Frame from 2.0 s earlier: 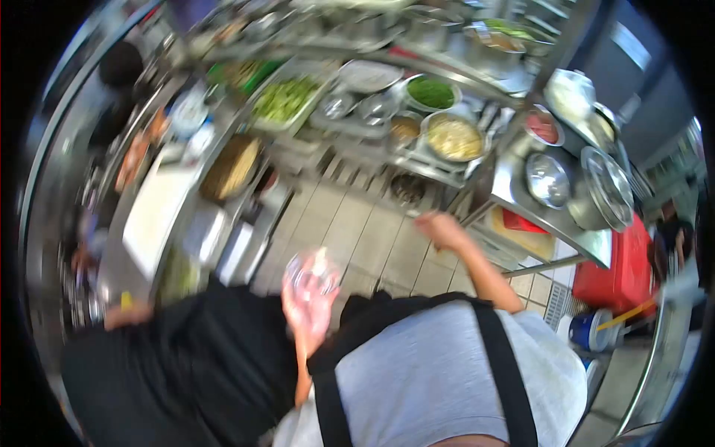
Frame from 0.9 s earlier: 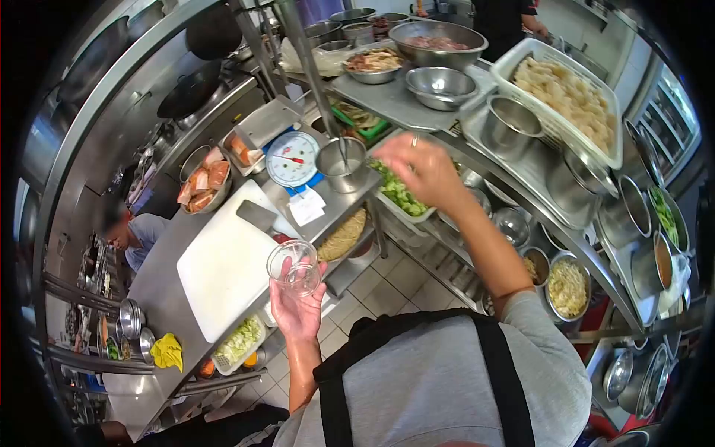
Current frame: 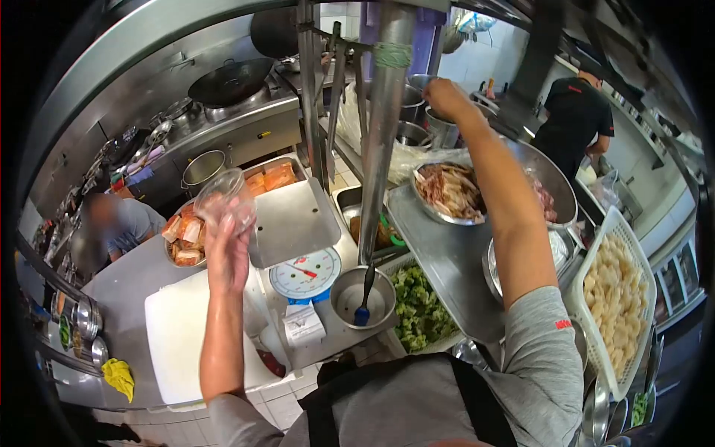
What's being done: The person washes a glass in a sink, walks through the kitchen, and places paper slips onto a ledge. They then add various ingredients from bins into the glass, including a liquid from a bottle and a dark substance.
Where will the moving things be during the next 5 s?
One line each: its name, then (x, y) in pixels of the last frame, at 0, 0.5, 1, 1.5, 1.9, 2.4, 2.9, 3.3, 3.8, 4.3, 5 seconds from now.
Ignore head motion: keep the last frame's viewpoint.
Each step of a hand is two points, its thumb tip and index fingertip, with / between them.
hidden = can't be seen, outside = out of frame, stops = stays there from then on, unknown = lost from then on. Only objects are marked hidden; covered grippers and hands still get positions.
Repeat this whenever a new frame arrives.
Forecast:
clear plastic cup: (225, 200) (282, 134) (297, 131) (335, 103) (345, 97) (357, 90) (369, 83) (372, 85) hidden hidden hidden
long metal spoon: hidden hidden hidden hidden hidden (394, 106) (391, 65) (403, 65) (392, 106) (379, 104) hidden
left hand: (230, 217)/(225, 197) (288, 137)/(278, 131) (303, 134)/(292, 125) (354, 113)/(336, 101) (373, 104)/(353, 94) (368, 104)/(351, 94) (381, 84)/(370, 74) (369, 91)/(364, 81) (364, 97)/(334, 84) (359, 98)/(327, 87) (368, 92)/(356, 86)
right hand: (429, 96)/(426, 97) (390, 102)/(388, 100) (398, 110)/(397, 109) (402, 96)/(400, 92) (394, 106)/(397, 108) (405, 98)/(410, 100) (417, 65)/(419, 62) (431, 58)/(431, 56) (413, 102)/(414, 101) (394, 104)/(389, 103) (407, 65)/(400, 64)

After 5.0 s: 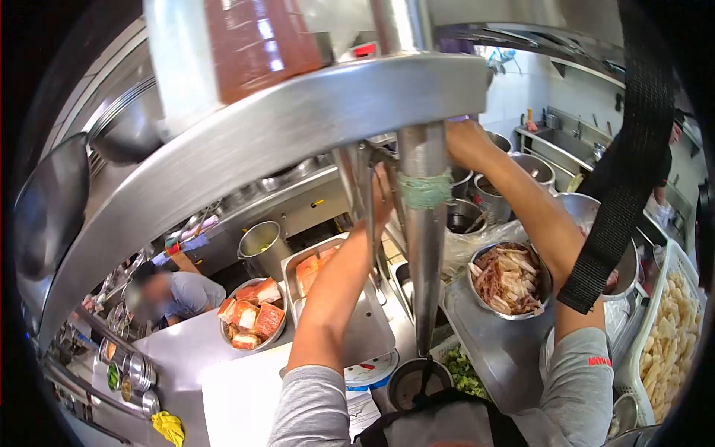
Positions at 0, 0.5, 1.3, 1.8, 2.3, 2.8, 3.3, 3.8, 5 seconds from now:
clear plastic cup: hidden hidden hidden (384, 181) (345, 230) (265, 374) outside hidden hidden
left hand: (410, 175)/(396, 167) (403, 180)/(403, 172) (411, 178)/(402, 174) (405, 194)/(390, 186) (368, 244)/(349, 221) (299, 399)/(237, 356) outside unknown
right hand: (446, 139)/(438, 138) (457, 157)/(458, 156) (465, 145)/(466, 142) (466, 146)/(459, 143) (454, 168)/(454, 163) (452, 160)/(451, 151) (470, 219)/(474, 214) outside outside

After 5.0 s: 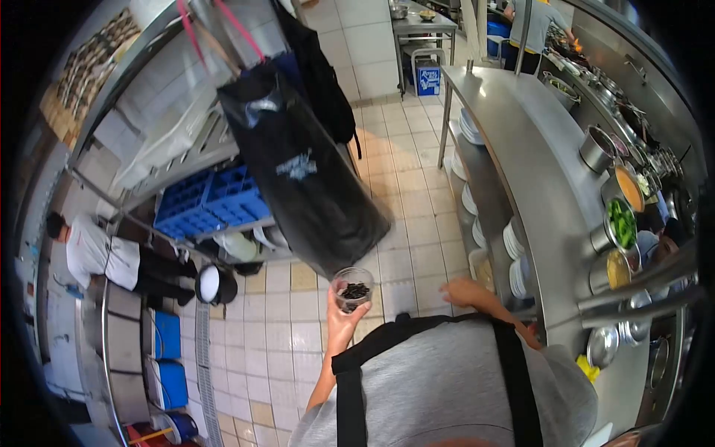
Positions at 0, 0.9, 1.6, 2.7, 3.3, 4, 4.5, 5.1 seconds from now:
clear plastic cup: (352, 289) (371, 117) (390, 57) (432, 29) (428, 27) (412, 39) (426, 39) (453, 38)
left hand: (369, 304)/(341, 279) (382, 97)/(364, 91) (398, 38)/(393, 35) (416, 22)/(431, 19) (413, 23)/(422, 18) (397, 32)/(408, 29) (416, 30)/(423, 27) (446, 28)/(450, 27)
right hand: (446, 297)/(444, 291) (422, 110)/(419, 112) (425, 49)/(423, 48) (423, 31)/(426, 32) (400, 30)/(403, 30) (381, 47)/(383, 48) (412, 65)/(415, 67) (454, 85)/(456, 90)

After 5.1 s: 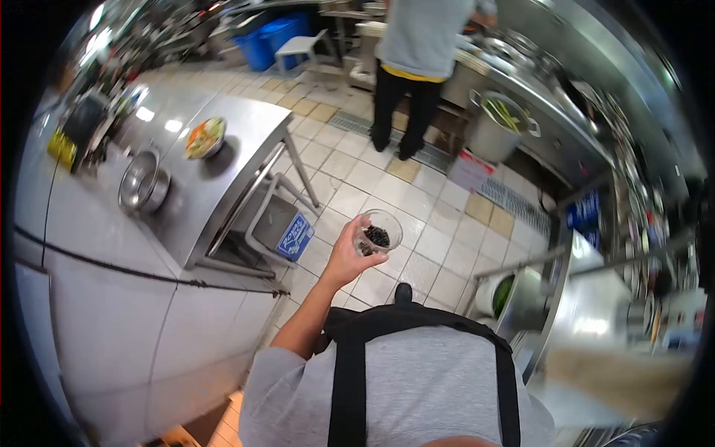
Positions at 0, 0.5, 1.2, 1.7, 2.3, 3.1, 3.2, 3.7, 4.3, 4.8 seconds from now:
clear plastic cup: (378, 234) (319, 158) (284, 73) (219, 90) (169, 109) (141, 109) stops
paper order slip: hidden hidden hidden hidden hidden (70, 110) (70, 110) (136, 72) (177, 53) (151, 66)
paper order slip: hidden hidden hidden hidden hidden (72, 112) (72, 112) (122, 78) (172, 58) (148, 80)
left hand: (383, 260)/(361, 218) (327, 153)/(297, 141) (289, 58)/(268, 59) (223, 68)/(205, 77) (174, 84)/(162, 93) (79, 101)/(73, 106) (71, 114)/(66, 123) (143, 72)/(140, 74) (167, 65)/(172, 62) (147, 77)/(144, 79)
right hand: (453, 336)/(454, 333) (426, 163)/(426, 165) (350, 96)/(350, 99) (283, 77)/(282, 81) (261, 60)/(261, 64) (223, 81)/(224, 83) (221, 80)/(222, 83) (178, 67)/(174, 71) (179, 52)/(177, 56) (151, 68)/(149, 70)

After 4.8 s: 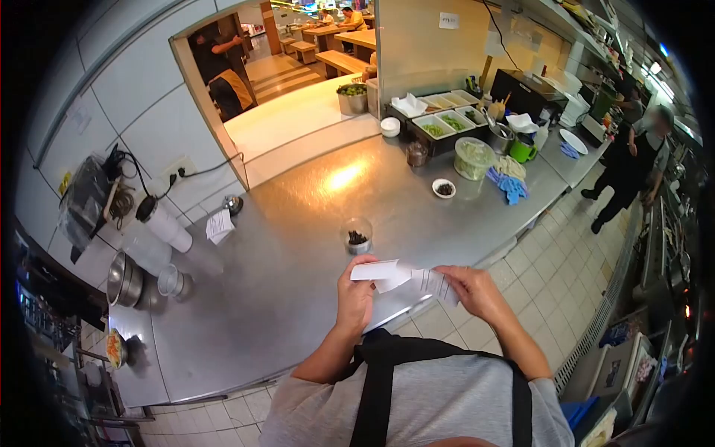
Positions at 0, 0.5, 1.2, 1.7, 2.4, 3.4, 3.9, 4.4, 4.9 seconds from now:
paper order slip: (433, 285) (451, 38) outside outside hidden hidden hidden hidden hidden
paper order slip: (378, 273) (346, 239) (386, 253) (430, 267) (370, 413) (247, 285) (203, 214) (222, 223) (222, 223)
left hand: (376, 272)/(372, 258) (344, 241)/(332, 235) (397, 260)/(380, 265) (414, 257)/(409, 247) (383, 431)/(374, 421) (250, 293)/(246, 277) (201, 212)/(194, 207) (236, 245)/(218, 240) (360, 250)/(325, 234)
right hand: (449, 279)/(438, 271) (454, 33)/(445, 27) outside (426, 144)/(406, 148) (369, 403)/(362, 393) (365, 294)/(359, 288) (421, 287)/(424, 283) (421, 283)/(421, 278) (499, 270)/(497, 264)

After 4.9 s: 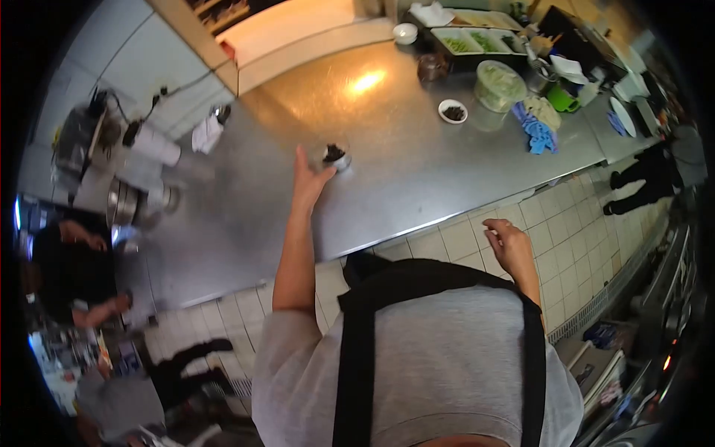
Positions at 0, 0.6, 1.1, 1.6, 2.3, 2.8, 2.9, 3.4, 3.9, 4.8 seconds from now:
clear plastic cup: (335, 156) (371, 137) (377, 125) (454, 142) (467, 135) (484, 134) stops
white paper towel: (431, 15) (431, 15) (431, 15) (431, 15) (431, 15) (431, 15) (431, 15) (431, 15) (429, 14) (457, 129)
left hand: (332, 169)/(299, 147) (381, 153)/(344, 124) (394, 137)/(352, 111) (474, 154)/(428, 129) (479, 151)/(451, 116) (482, 133)/(444, 113) (466, 126)/(433, 110) (462, 108)/(433, 85) (441, 112)/(420, 97) (480, 156)/(460, 116)
right hand: (488, 232)/(489, 224) (520, 201)/(519, 189) (530, 169)/(531, 154) (564, 145)/(564, 127) (543, 125)/(544, 111) (543, 125)/(544, 110) (544, 125)/(544, 110) (549, 81)/(545, 72) (441, 25)/(443, 24) (461, 19)/(464, 18)

